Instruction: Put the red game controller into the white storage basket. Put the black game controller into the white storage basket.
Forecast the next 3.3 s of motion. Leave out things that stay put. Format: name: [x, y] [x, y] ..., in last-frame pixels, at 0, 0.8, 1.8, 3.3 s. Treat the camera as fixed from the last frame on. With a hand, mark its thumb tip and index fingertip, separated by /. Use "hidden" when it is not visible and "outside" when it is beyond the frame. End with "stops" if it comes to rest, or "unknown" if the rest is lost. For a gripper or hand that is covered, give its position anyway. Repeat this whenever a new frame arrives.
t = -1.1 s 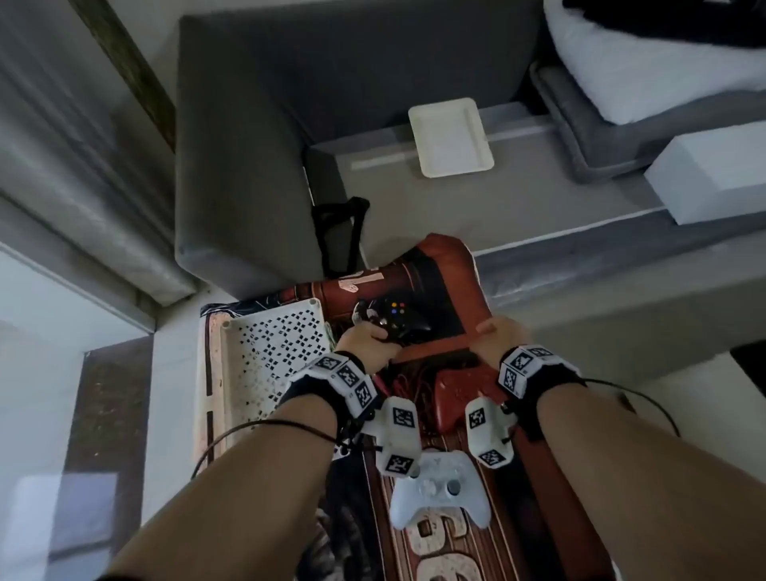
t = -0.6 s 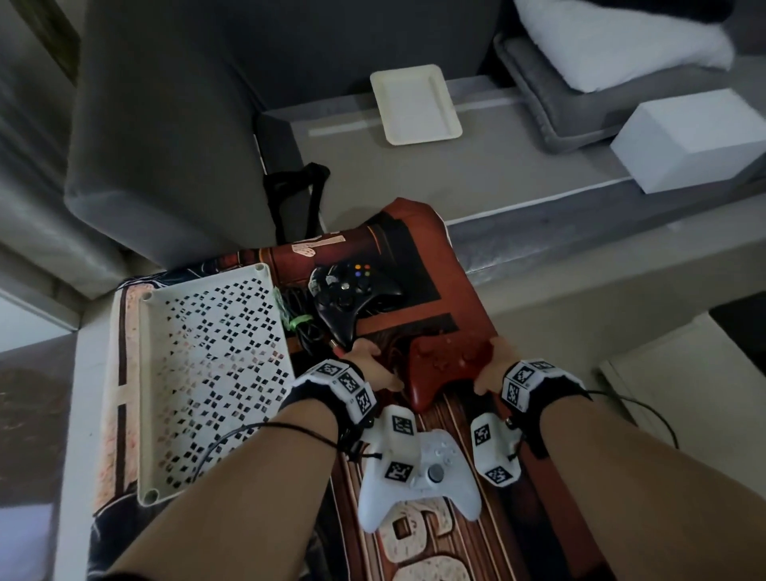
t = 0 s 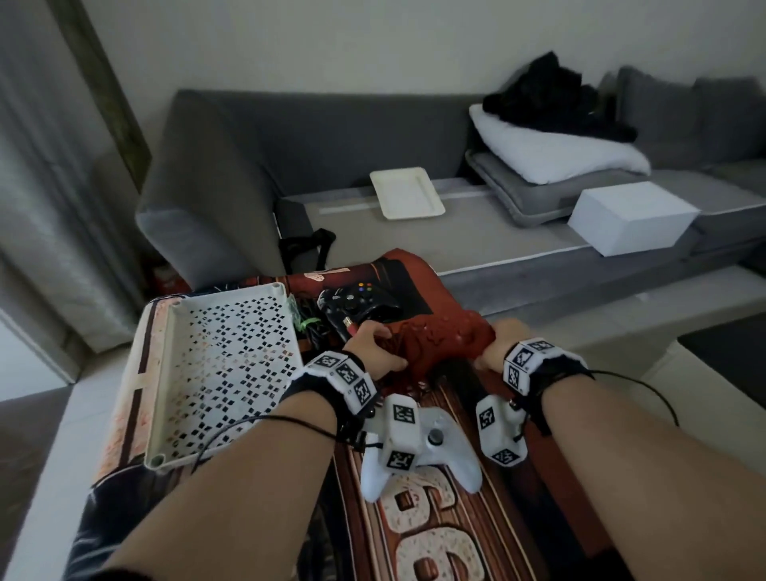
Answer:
red game controller: [438, 339] [241, 312] [241, 304] [239, 310]
left hand: [405, 360]/[388, 335] [194, 347]/[181, 304] [207, 308]/[190, 288] [311, 343]/[313, 318]
right hand: [473, 364]/[481, 355] [283, 329]/[302, 321] [279, 292]/[285, 280] [380, 326]/[402, 321]

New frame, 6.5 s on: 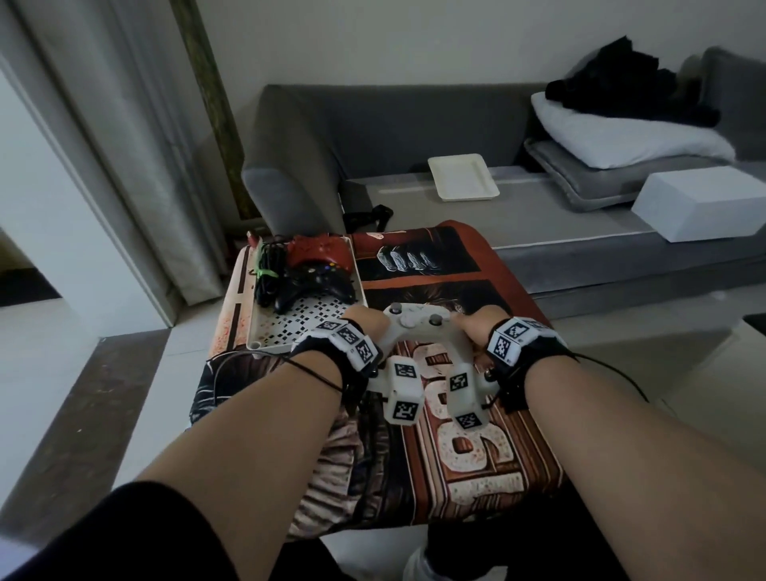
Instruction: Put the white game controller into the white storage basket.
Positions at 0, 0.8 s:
white game controller: [419, 325] [314, 303]
left hand: [373, 314]/[368, 318] [292, 318]/[283, 319]
right hand: [449, 312]/[471, 329] [339, 327]/[348, 320]

